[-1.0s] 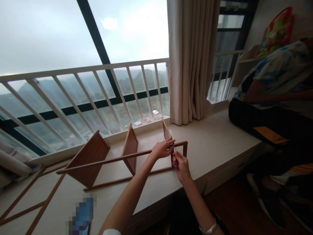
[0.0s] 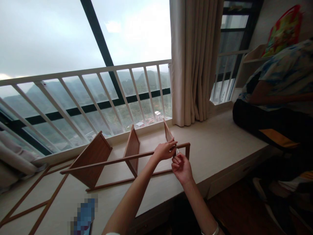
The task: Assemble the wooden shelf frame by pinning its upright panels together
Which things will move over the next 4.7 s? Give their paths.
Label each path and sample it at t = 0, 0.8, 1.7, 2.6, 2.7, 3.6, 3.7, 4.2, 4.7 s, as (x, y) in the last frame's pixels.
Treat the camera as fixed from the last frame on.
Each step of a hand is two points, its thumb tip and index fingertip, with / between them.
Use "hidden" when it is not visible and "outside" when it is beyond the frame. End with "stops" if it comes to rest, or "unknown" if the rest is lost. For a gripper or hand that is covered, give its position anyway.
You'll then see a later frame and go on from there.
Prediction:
wooden shelf frame with three panels: (132, 157) (132, 157) (130, 159) (131, 158) (131, 158) (129, 161) (128, 162) stops
small metal hex key: (178, 151) (178, 151) (178, 154) (190, 158) (191, 160) (163, 180) (163, 179) (161, 185) (160, 187)
left hand: (176, 150)/(178, 142) (176, 150)/(178, 143) (176, 151)/(179, 144) (177, 151)/(179, 144) (177, 152)/(179, 144) (177, 157)/(180, 146) (177, 157)/(180, 146) (177, 160)/(180, 147) (177, 160)/(179, 147)
right hand: (180, 154)/(180, 157) (180, 154)/(180, 157) (182, 157)/(182, 162) (193, 162)/(194, 168) (194, 164)/(194, 170) (162, 180)/(161, 189) (164, 181)/(162, 188) (164, 187)/(163, 186) (164, 187)/(162, 188)

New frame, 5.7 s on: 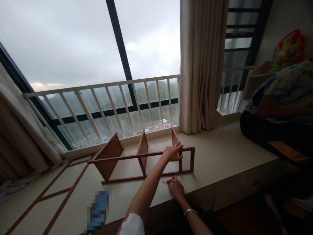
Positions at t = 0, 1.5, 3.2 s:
left hand: (182, 157)/(185, 146) (182, 156)/(184, 146) (114, 143)/(112, 139)
right hand: (170, 183)/(168, 182) (166, 186)/(165, 186) (184, 142)/(183, 139)

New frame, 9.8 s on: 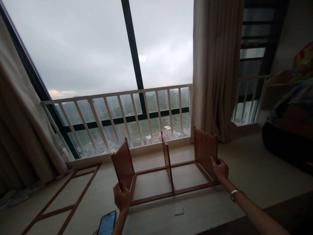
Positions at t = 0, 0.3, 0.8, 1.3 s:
wooden shelf frame with three panels: (168, 168) (169, 168) (168, 170) (170, 175)
left hand: (125, 183)/(122, 182) (126, 190)/(123, 189) (125, 193)/(123, 192) (123, 203)/(120, 202)
right hand: (213, 159)/(215, 161) (214, 162)/(216, 165) (215, 165)/(217, 167) (220, 170)/(222, 173)

